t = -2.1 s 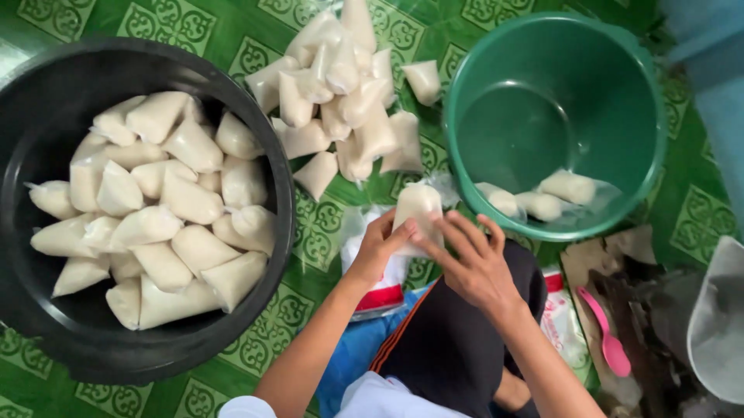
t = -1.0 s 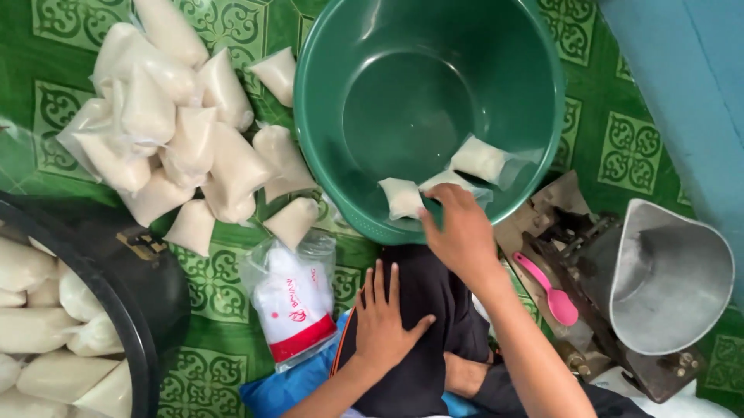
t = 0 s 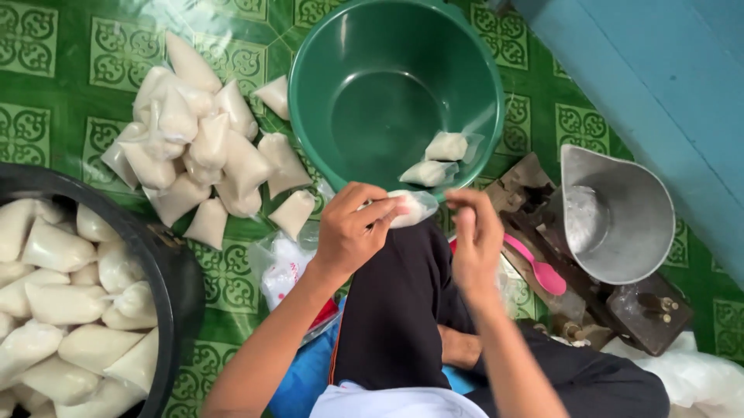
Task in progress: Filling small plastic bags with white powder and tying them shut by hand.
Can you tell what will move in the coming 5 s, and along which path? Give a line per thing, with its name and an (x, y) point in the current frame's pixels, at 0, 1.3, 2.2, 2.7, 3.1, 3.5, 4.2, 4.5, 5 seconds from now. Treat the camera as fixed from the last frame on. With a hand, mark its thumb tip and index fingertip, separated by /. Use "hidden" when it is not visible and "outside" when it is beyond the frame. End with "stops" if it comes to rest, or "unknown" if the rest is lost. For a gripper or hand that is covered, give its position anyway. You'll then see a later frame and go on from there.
small plastic bag of white powder: (408, 208) (429, 359) (483, 410) (518, 377) (506, 346) (478, 378) (479, 357) (451, 338) (459, 276)
left hand: (407, 203)/(404, 203) (465, 409)/(454, 347) outside outside/(553, 346) (533, 382)/(529, 344) (513, 408)/(501, 377) (501, 390)/(481, 366) (477, 360)/(474, 323) (442, 278)/(443, 258)
right hand: (445, 209)/(437, 195) (455, 357)/(485, 352) (544, 413)/(578, 391) (552, 379)/(588, 376) (519, 368)/(537, 263) (476, 344)/(506, 343) outside/(491, 276) (484, 321)/(482, 329) (471, 261)/(467, 264)

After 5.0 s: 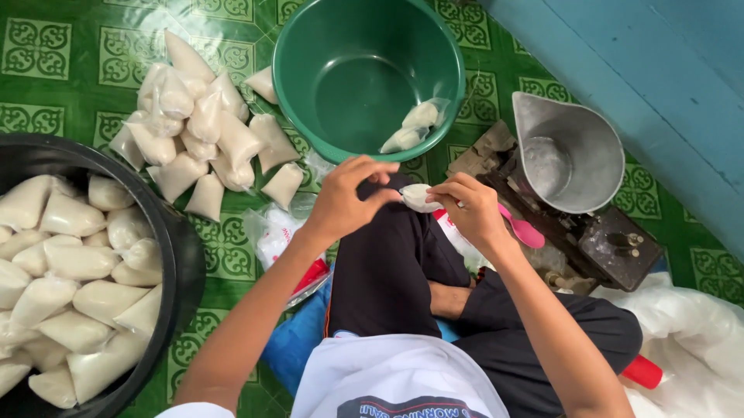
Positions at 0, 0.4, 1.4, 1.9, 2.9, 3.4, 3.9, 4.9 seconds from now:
small plastic bag of white powder: (421, 197) (411, 219) (404, 224) (402, 225) (401, 227) (398, 225) (407, 244) (401, 228)
left hand: (403, 192)/(402, 175) (398, 209)/(398, 196) (390, 209)/(386, 216) (381, 213)/(380, 222) (381, 212)/(376, 222) (378, 218)/(373, 226) (394, 245)/(378, 254) (400, 232)/(401, 248)
right hand: (434, 190)/(430, 191) (421, 199)/(418, 196) (417, 228)/(416, 210) (423, 219)/(425, 221) (416, 218)/(431, 222) (415, 224)/(430, 226) (417, 241)/(435, 264) (412, 231)/(419, 239)

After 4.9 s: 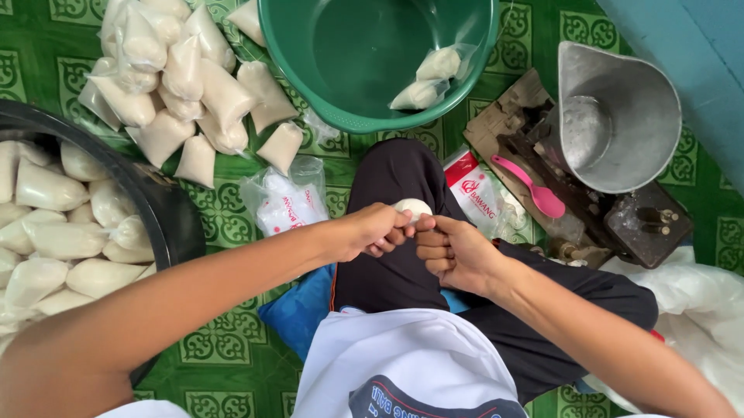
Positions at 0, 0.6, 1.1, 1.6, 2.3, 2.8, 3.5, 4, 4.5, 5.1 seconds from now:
small plastic bag of white powder: (412, 211) (443, 178) (662, 332) (450, 270) (431, 225) (544, 140) (407, 204) (397, 184) (401, 190) (404, 192)
left hand: (409, 214)/(411, 233) (439, 188)/(430, 198) (577, 355)/(541, 343) (412, 259)/(402, 263) (421, 211)/(411, 214) (511, 190)/(480, 211) (402, 182)/(387, 202) (387, 173)/(391, 195) (402, 183)/(409, 181) (414, 178)/(408, 171)
right hand: (423, 216)/(431, 227) (453, 203)/(464, 215) (567, 235)/(538, 251) (470, 228)/(502, 235) (452, 209)/(489, 227) (464, 181)/(465, 203) (425, 186)/(452, 202) (418, 171)/(410, 188) (418, 181)/(411, 168) (406, 174)/(408, 168)

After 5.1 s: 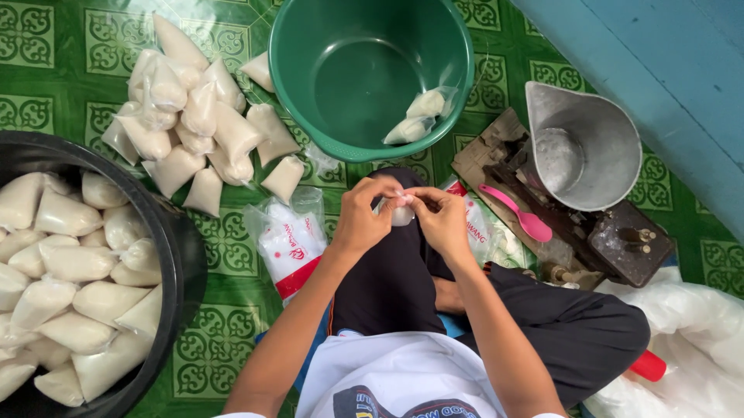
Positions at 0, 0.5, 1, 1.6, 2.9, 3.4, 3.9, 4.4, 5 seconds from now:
left hand: (408, 198)/(402, 192) (397, 200)/(391, 163) (396, 200)/(395, 173) (403, 202)/(405, 197) (393, 197)/(398, 203) (396, 203)/(386, 213) (404, 198)/(393, 201) (408, 201)/(400, 200) (400, 197)/(396, 184)
right hand: (402, 196)/(403, 191) (403, 194)/(400, 193) (415, 201)/(410, 203) (405, 209)/(408, 210) (413, 205)/(411, 205) (419, 211)/(416, 219) (406, 193)/(408, 204) (404, 199)/(402, 195) (397, 199)/(398, 194)

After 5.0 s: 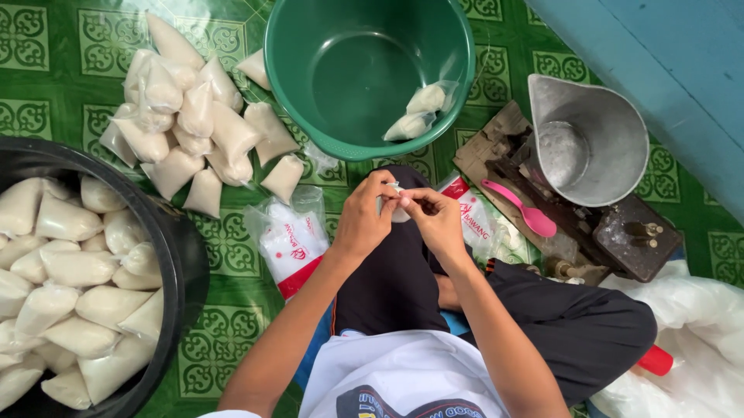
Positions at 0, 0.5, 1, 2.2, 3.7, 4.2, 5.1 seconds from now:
left hand: (400, 198)/(396, 184) (402, 200)/(402, 177) (403, 197)/(403, 174) (402, 203)/(409, 179) (397, 197)/(385, 198) (401, 196)/(401, 199) (415, 244)/(412, 170)
right hand: (397, 199)/(398, 194) (407, 193)/(406, 192) (410, 194)/(413, 199) (406, 215)/(412, 209) (413, 212)/(416, 210) (409, 204)/(415, 207) (414, 199)/(421, 196)

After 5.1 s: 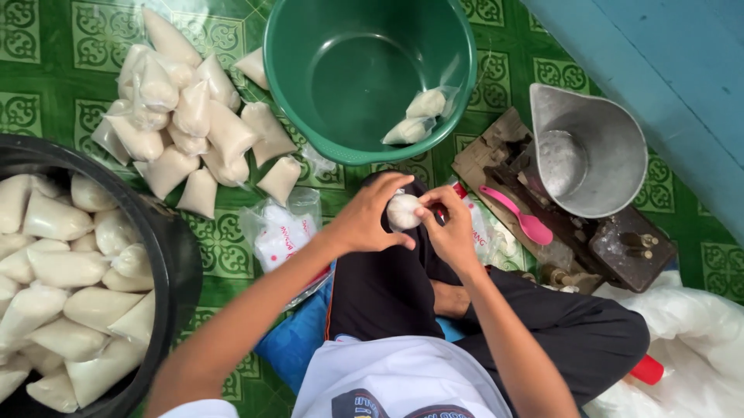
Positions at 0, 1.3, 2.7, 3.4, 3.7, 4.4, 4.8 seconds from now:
small plastic bag of white powder: (403, 211) (269, 167) (253, 173) stops
small plastic bag of white powder: (407, 131) (407, 131) (406, 131) (395, 133) (375, 169) (392, 200) (411, 247)
left hand: (415, 252)/(413, 177) (265, 179)/(265, 169) (413, 139)/(392, 144) (408, 200)/(383, 93) (401, 192)/(370, 149) (417, 230)/(406, 181) (433, 281)/(433, 227)
right hand: (415, 206)/(421, 203) (277, 190)/(249, 175) (427, 131)/(435, 126) (428, 110)/(431, 125) (454, 114)/(425, 124) (393, 376)/(380, 333) (446, 287)/(425, 206)

